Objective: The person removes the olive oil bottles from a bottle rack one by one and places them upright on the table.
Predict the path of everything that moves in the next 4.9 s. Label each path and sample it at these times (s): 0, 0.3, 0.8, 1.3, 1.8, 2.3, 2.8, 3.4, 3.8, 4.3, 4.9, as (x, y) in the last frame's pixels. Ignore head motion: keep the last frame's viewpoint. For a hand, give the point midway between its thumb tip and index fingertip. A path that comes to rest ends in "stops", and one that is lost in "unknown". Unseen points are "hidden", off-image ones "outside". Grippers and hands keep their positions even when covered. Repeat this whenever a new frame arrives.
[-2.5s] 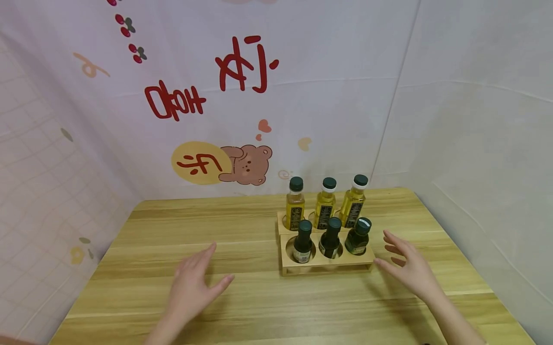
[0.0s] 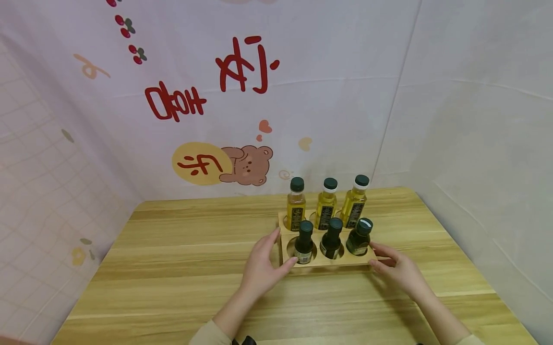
small dark green olive oil bottle: (304, 242) (304, 242) (304, 242) (304, 243) (304, 243) (294, 227) (264, 217) (242, 219) (236, 218) (231, 217) (229, 218)
left hand: (289, 244) (297, 240) (305, 230) (308, 229) (310, 228) (297, 213) (265, 201) (241, 203) (234, 203) (229, 202) (226, 202)

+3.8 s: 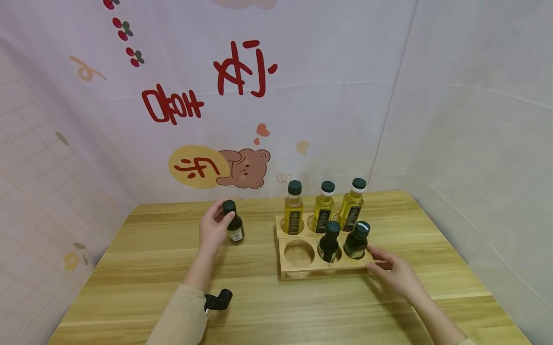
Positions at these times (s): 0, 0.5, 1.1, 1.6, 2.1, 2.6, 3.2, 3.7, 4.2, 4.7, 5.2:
left hand: (231, 206) (226, 205) (223, 205) (219, 210) (210, 216) (219, 226) (249, 234) (277, 237) (300, 237) (316, 233) (328, 228)

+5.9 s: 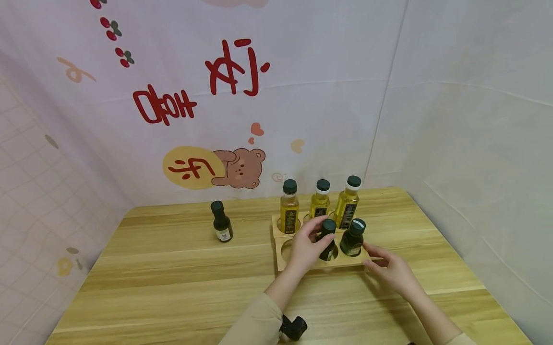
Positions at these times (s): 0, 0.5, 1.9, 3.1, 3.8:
small dark green olive oil bottle: (326, 240) (326, 241) (305, 233) (262, 230) (242, 236)
left hand: (333, 226) (332, 228) (307, 216) (261, 215) (239, 220)

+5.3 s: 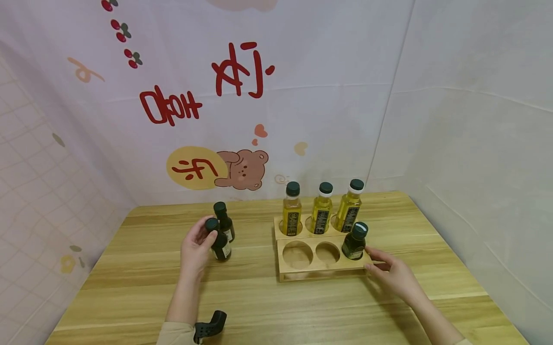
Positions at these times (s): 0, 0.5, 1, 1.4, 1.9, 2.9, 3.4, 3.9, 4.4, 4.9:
left hand: (213, 225) (213, 227) (214, 227) (206, 225) (202, 221) (241, 231) (268, 233) (297, 235) (323, 238) (343, 235)

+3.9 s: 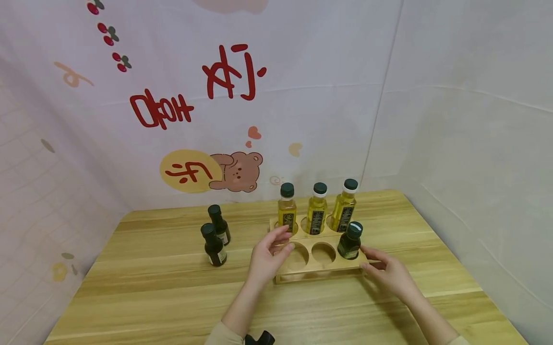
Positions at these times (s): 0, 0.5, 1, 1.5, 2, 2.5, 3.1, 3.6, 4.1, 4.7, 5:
square dark olive oil bottle with striped cap: (350, 241) (350, 241) (350, 241) (350, 241) (350, 241) (351, 241) (351, 238) (343, 234) (329, 239) (305, 240) (291, 241)
left hand: (292, 237) (318, 238) (338, 235) (350, 233) (357, 229) (360, 229) (359, 224) (350, 218) (335, 223) (310, 225) (296, 226)

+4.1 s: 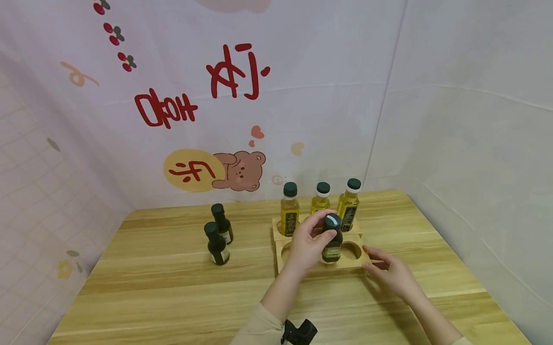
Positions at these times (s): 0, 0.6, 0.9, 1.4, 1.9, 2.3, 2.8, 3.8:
square dark olive oil bottle with striped cap: (332, 239) (308, 239) (294, 240) (272, 243) (250, 253) (230, 261) (212, 267) (208, 270)
left hand: (338, 223) (313, 224) (299, 225) (275, 229) (251, 238) (230, 247) (209, 253) (203, 255)

